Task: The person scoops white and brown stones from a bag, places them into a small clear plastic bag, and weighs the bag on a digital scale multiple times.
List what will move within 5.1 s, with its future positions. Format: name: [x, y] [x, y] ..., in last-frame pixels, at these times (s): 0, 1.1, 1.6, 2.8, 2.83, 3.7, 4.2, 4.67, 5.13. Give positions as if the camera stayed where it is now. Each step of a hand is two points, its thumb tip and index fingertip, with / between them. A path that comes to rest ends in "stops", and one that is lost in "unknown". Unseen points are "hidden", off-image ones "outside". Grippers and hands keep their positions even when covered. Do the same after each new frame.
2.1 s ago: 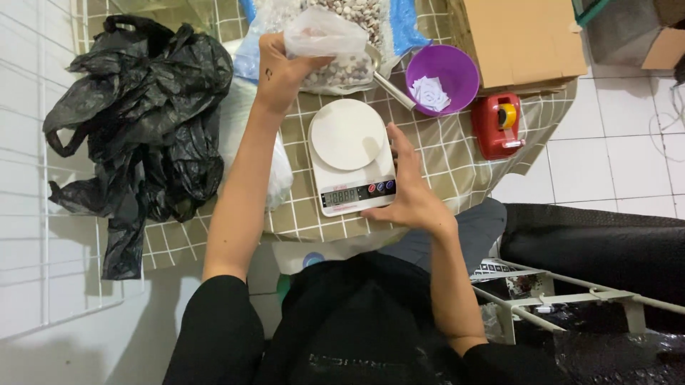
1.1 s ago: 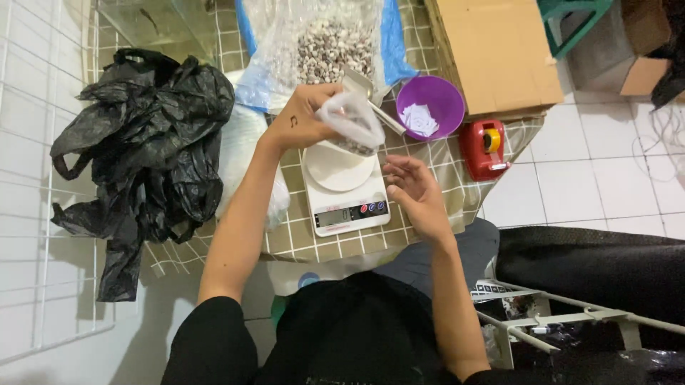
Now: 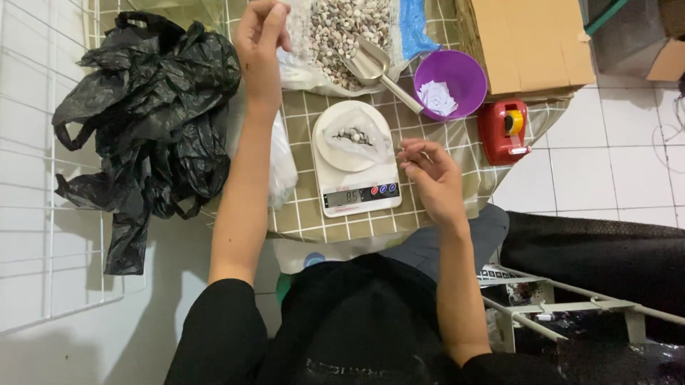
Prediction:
metal scoop: [376, 68] [377, 60] [388, 52] [421, 151] [418, 151] [433, 108] [422, 81] [356, 54] [361, 46]
left hand: [281, 10]/[289, 15] [313, 21]/[311, 40] [316, 25]/[311, 45] [338, 155]/[344, 148] [340, 153]/[343, 149] [343, 142]/[355, 132] [319, 44]/[322, 37] [319, 57]/[325, 40] [317, 58]/[319, 53]
right hand: [407, 167]/[410, 153] [389, 72]/[397, 66] [408, 67]/[413, 67] [455, 159]/[460, 148] [454, 157]/[459, 148] [477, 116]/[492, 107] [450, 91]/[458, 88] [371, 59]/[377, 56] [381, 49]/[387, 43]

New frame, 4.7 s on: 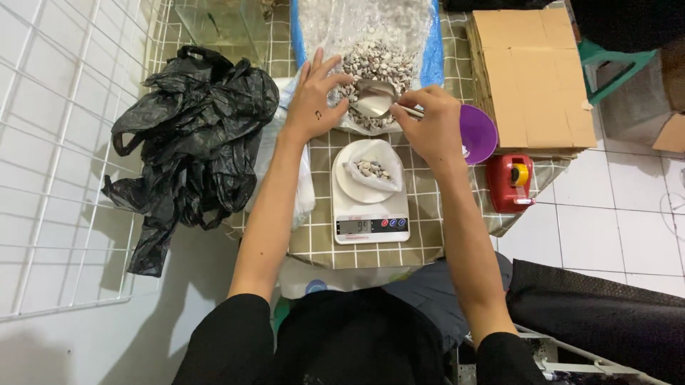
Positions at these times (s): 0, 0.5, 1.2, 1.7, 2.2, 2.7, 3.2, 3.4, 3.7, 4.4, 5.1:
metal scoop: [380, 101] [385, 94] [387, 94] [399, 87] [429, 144] [424, 156] [447, 100] [416, 103] [400, 98] [427, 104] [426, 147]
left hand: [346, 99]/[353, 86] [345, 100]/[347, 96] [347, 99]/[358, 90] [352, 96]/[341, 50] [350, 91]/[345, 60] [349, 95]/[352, 73] [351, 95]/[355, 85] [353, 97]/[360, 90] [356, 98]/[361, 92] [343, 141]/[354, 113] [375, 170]/[386, 147]
right hand: [393, 106]/[398, 104] [402, 98]/[408, 94] [414, 96]/[412, 97] [428, 94]/[426, 96] [470, 140]/[470, 140] [452, 151]/[461, 151] [470, 109]/[477, 109] [437, 105]/[441, 109] [434, 105]/[426, 106] [459, 117]/[457, 109] [471, 142]/[469, 139]

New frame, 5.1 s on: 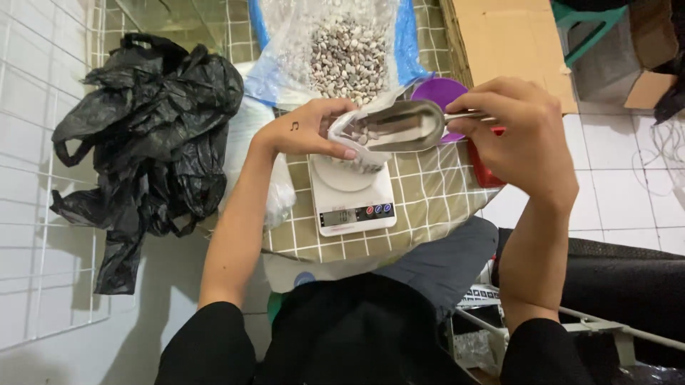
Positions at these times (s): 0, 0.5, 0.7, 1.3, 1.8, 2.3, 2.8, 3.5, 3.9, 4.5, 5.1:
metal scoop: [407, 125] [400, 77] [413, 44] [369, 47] [435, 64] [400, 70] [371, 66] [423, 81] [426, 100] [416, 102] [427, 94]
left hand: [355, 155]/[364, 129] [355, 154]/[361, 119] [356, 153]/[359, 118] [356, 151]/[356, 112] [278, 49]/[278, 50] [317, 66]/[314, 65] [325, 78]/[322, 71] [320, 77]/[318, 65] stops
right hand: [453, 116]/[451, 113] [435, 100]/[429, 100] [407, 111]/[402, 108] [359, 116]/[381, 97] [462, 90]/[473, 103] [431, 82]/[428, 80] [400, 73]/[408, 79] [460, 89]/[451, 75] [468, 100]/[462, 95] [482, 96]/[452, 88] [470, 105]/[468, 90]

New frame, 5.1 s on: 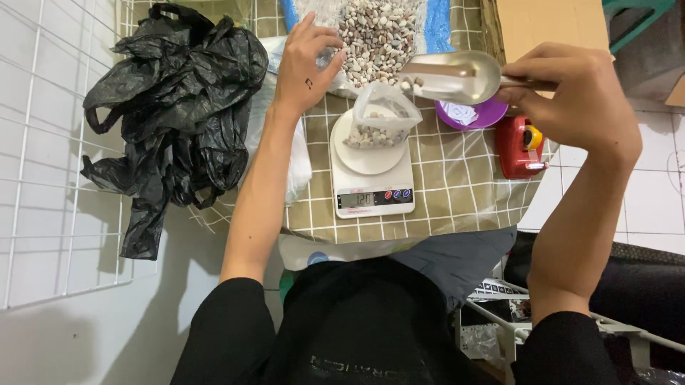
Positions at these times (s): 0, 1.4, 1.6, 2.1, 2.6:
metal scoop: [458, 78] [409, 64] stops
left hand: [344, 54]/[344, 47] [298, 33]/[313, 12] [323, 89]/[325, 67] [371, 149]/[343, 108] [377, 141]/[367, 129]
right hand: [502, 93]/[501, 76] [459, 125]/[454, 120] [448, 139]/[442, 134] [406, 144]/[418, 113] [410, 143]/[414, 138]

